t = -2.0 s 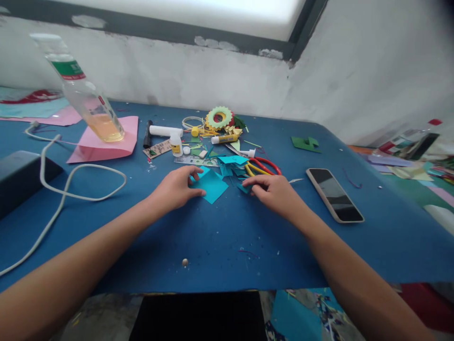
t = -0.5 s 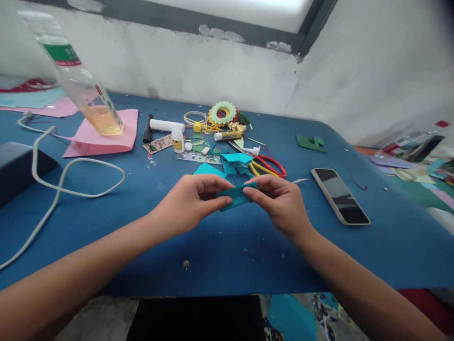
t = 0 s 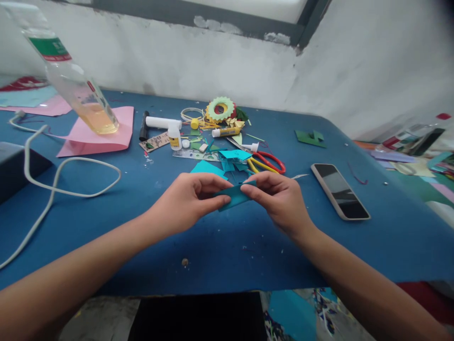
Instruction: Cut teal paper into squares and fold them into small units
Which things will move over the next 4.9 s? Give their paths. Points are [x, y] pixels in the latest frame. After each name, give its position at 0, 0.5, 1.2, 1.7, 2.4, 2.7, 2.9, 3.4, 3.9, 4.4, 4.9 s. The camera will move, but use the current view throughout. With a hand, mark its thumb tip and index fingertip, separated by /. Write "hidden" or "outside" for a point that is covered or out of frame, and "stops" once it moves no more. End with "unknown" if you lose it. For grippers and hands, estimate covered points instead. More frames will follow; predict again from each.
folded teal paper square: [233, 196] [234, 197] [234, 197] [234, 198] [225, 215] [225, 215] [227, 210] [224, 214] [222, 215] [218, 213] [221, 195]
left hand: [233, 202]/[235, 194] [234, 202]/[235, 193] [234, 201]/[236, 193] [234, 201]/[237, 194] [220, 213]/[221, 217] [222, 217]/[218, 220] [222, 225]/[218, 220] [222, 233]/[220, 217] [221, 234]/[221, 210] [224, 212]/[220, 211] [232, 204]/[211, 203]
right hand: [240, 189]/[243, 188] [240, 190]/[243, 188] [240, 190]/[243, 188] [239, 189]/[242, 188] [224, 205]/[225, 206] [226, 210]/[225, 201] [227, 222]/[224, 200] [236, 210]/[232, 192] [231, 209]/[224, 198] [229, 203]/[231, 204] [233, 198]/[227, 189]

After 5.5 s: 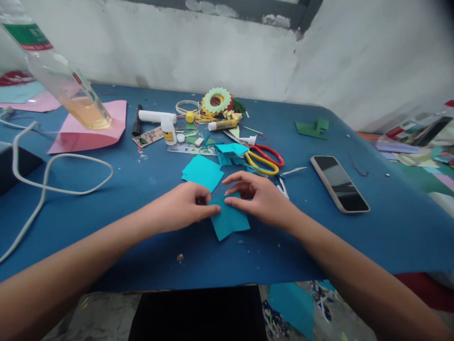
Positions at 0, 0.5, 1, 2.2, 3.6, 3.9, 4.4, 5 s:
folded teal paper square: [228, 217] [225, 225] [229, 221] [230, 220] [229, 201] stops
left hand: [223, 207]/[209, 213] [214, 207]/[218, 207] [216, 212]/[216, 212] [211, 217]/[215, 218] [225, 231]/[230, 222] [224, 235]/[232, 222] [223, 239]/[233, 221] [229, 235]/[232, 221]
right hand: [226, 203]/[222, 190] [225, 210]/[219, 194] [227, 204]/[224, 208] [238, 213]/[227, 213] [242, 216]/[237, 216] [233, 207]/[237, 206] [231, 205]/[237, 206] [231, 211]/[235, 205]

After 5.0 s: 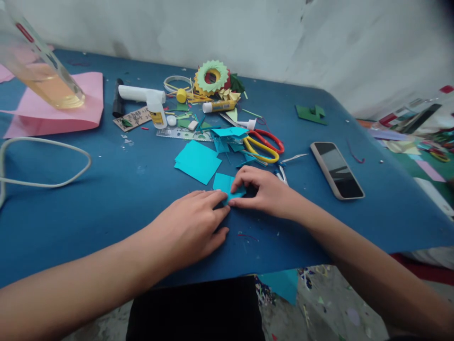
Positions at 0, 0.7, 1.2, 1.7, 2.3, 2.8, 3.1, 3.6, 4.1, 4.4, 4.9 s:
folded teal paper square: [226, 188] [230, 190] [230, 191] [228, 194] [229, 199] [228, 199] [228, 200] [228, 199] [230, 199] stops
left hand: [228, 228]/[231, 212] [227, 225]/[230, 215] [224, 201]/[228, 185] [215, 188]/[223, 181] [217, 201]/[223, 195] [214, 201]/[218, 198] [214, 200]/[221, 196] [212, 201]/[217, 199] [216, 205]/[219, 201] [219, 209]/[224, 204] [221, 208]/[228, 201]
right hand: [230, 201]/[233, 195] [244, 194]/[252, 186] [234, 193]/[234, 184] [233, 196]/[230, 181] [240, 194]/[228, 188] [240, 197]/[228, 190] [240, 198]/[227, 190] [240, 198]/[226, 193] [240, 198]/[227, 192] [243, 200]/[230, 192] [241, 200]/[231, 189]

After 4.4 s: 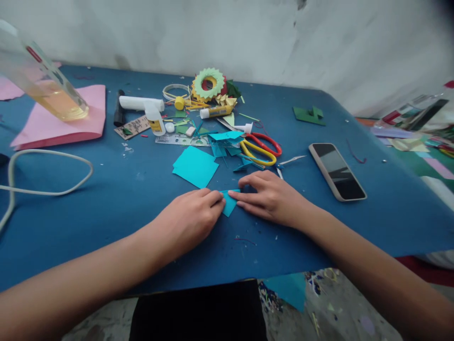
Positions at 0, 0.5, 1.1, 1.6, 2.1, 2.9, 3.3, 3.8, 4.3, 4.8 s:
folded teal paper square: [228, 202] [229, 202] [223, 201] [224, 204] [225, 206] [225, 203] [226, 203] [217, 205] [233, 200] [226, 187]
left hand: [216, 213]/[221, 208] [218, 212]/[225, 205] [213, 197]/[214, 195] [215, 196]/[216, 196] [209, 206]/[218, 203] [208, 212]/[210, 209] [215, 200]/[213, 203] [220, 205]/[215, 208] [228, 209]/[228, 206] [226, 195]/[220, 174]
right hand: [239, 204]/[227, 196] [238, 203]/[228, 193] [230, 195]/[233, 193] [231, 195]/[228, 194] [236, 198]/[224, 197] [251, 196]/[235, 194] [233, 197]/[235, 196] [223, 196]/[222, 197] [225, 183]/[229, 174] [231, 172]/[223, 175]

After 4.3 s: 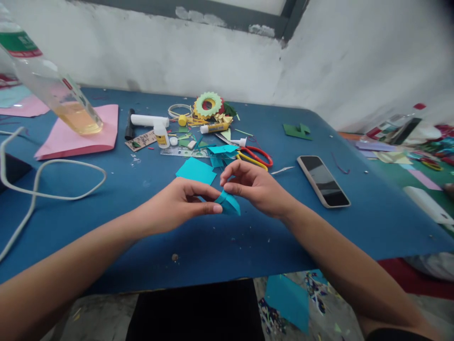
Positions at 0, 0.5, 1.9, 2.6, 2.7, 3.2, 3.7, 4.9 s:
folded teal paper square: [228, 203] [223, 191] [220, 190] [218, 180] [218, 179] [216, 172] [210, 185] [212, 196]
left hand: [224, 210]/[225, 208] [223, 198]/[218, 181] [220, 185]/[221, 182] [219, 187]/[212, 180] [219, 186]/[213, 177] [215, 184]/[206, 174] [207, 198]/[207, 194] [208, 206]/[206, 208]
right hand: [222, 188]/[226, 181] [226, 179]/[220, 182] [223, 189]/[217, 181] [219, 191]/[219, 175] [219, 189]/[220, 174] [220, 187]/[221, 187] [216, 198]/[215, 195] [214, 209]/[215, 207]

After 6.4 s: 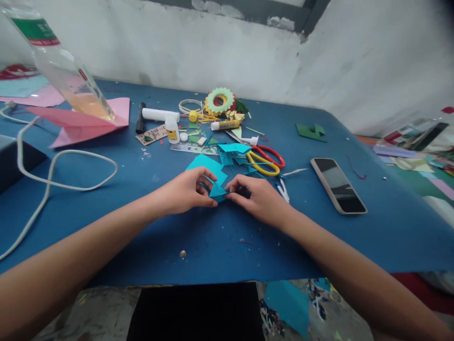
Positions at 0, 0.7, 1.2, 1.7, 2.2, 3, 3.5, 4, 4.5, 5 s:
folded teal paper square: [219, 190] [223, 212] stops
left hand: [219, 203]/[216, 185] [209, 211]/[214, 221] [210, 208]/[214, 212] [214, 208]/[214, 207] [220, 206]/[216, 207] [211, 207]/[218, 208] [204, 216]/[214, 214] [203, 219]/[212, 217] [206, 215]/[211, 214] [211, 208]/[213, 210]
right hand: [227, 196]/[231, 197] [238, 211]/[234, 218] [233, 212]/[231, 211] [232, 210]/[229, 207] [230, 208]/[229, 207] [229, 208]/[228, 208] [236, 207]/[223, 206] [236, 206]/[229, 207] [235, 204]/[229, 204] [233, 207]/[231, 208]

